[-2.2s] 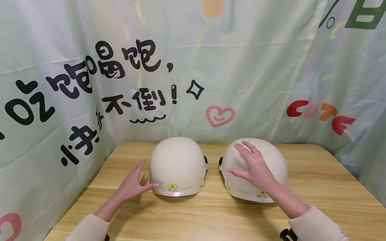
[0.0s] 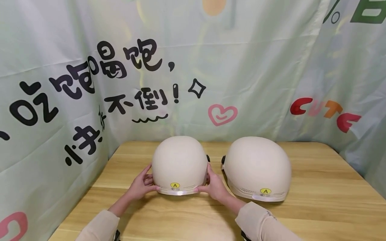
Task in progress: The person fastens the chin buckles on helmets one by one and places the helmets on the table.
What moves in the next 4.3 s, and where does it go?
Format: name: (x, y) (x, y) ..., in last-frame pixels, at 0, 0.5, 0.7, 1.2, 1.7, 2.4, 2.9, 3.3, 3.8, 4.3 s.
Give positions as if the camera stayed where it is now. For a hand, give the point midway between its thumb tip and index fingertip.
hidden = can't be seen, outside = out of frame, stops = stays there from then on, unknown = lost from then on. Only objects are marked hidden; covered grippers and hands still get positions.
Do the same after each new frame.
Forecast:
cream helmet with chin strap: (180, 165) (180, 163) (180, 162) (180, 159) (178, 155) (178, 145) (178, 147) stops
left hand: (158, 175) (158, 173) (158, 172) (157, 168) (154, 161) (155, 149) (154, 145) (155, 144) (153, 142) (153, 149)
right hand: (204, 176) (205, 176) (205, 175) (206, 171) (204, 165) (206, 151) (206, 148) (206, 147) (207, 146) (202, 155)

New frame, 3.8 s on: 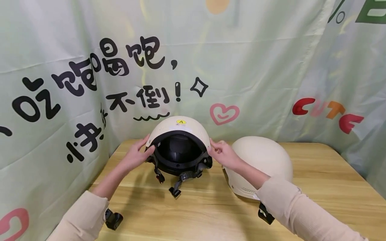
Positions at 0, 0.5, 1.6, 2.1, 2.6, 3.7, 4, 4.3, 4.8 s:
cream helmet with chin strap: (179, 147) (178, 147) (180, 159) (183, 159) (182, 160) (187, 166) (185, 167) (183, 167) (180, 168)
left hand: (155, 141) (155, 147) (157, 149) (159, 147) (157, 150) (182, 169) (181, 172) (179, 172) (176, 174)
right hand: (209, 145) (204, 154) (205, 154) (209, 152) (212, 151) (214, 148) (213, 146) (210, 145) (204, 145)

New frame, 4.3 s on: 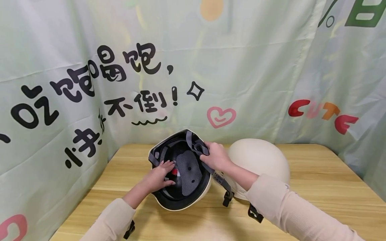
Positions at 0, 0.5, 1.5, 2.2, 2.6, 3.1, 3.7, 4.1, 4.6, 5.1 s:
left hand: (176, 175) (174, 177) (174, 177) (176, 167) (172, 157) (172, 153) (170, 152) (167, 152) (170, 156) (170, 156)
right hand: (206, 148) (200, 148) (202, 150) (209, 151) (212, 156) (213, 160) (209, 159) (220, 167) (227, 208) (227, 214)

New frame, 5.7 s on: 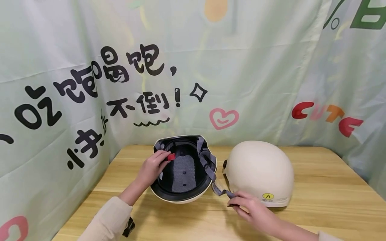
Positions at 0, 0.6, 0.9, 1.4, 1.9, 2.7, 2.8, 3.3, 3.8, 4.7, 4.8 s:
right hand: (233, 208) (232, 188) (231, 176) (209, 156) (190, 152) (187, 159) (187, 159) (187, 160) (187, 161) (187, 164) (187, 164)

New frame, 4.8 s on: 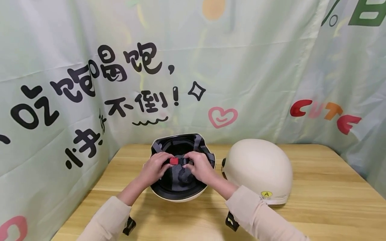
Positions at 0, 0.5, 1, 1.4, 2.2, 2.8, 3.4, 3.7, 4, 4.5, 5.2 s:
cream helmet with chin strap: (180, 167) (180, 168) (180, 167) (180, 168) (180, 168) (180, 167) (180, 167) (181, 169) (183, 170) (186, 168) (188, 162)
left hand: (176, 162) (178, 163) (176, 164) (176, 165) (163, 142) (152, 147) (158, 147) (158, 146) (157, 145) (156, 143) (164, 144)
right hand: (186, 163) (184, 165) (183, 165) (191, 156) (207, 134) (211, 142) (207, 146) (211, 147) (210, 148) (214, 144) (215, 145)

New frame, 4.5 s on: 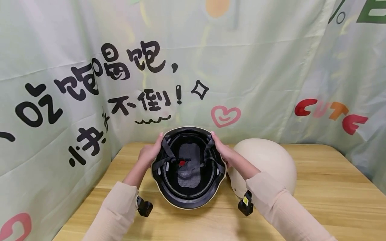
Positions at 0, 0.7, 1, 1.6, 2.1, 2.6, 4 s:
cream helmet with chin strap: (189, 167) (191, 161) (190, 158) (188, 149) (187, 145) (187, 148) (186, 163)
left hand: (158, 142) (167, 143) (165, 142) (162, 141) (162, 147) (161, 152) (164, 165)
right hand: (217, 143) (218, 144) (221, 143) (218, 145) (216, 148) (216, 149) (214, 168)

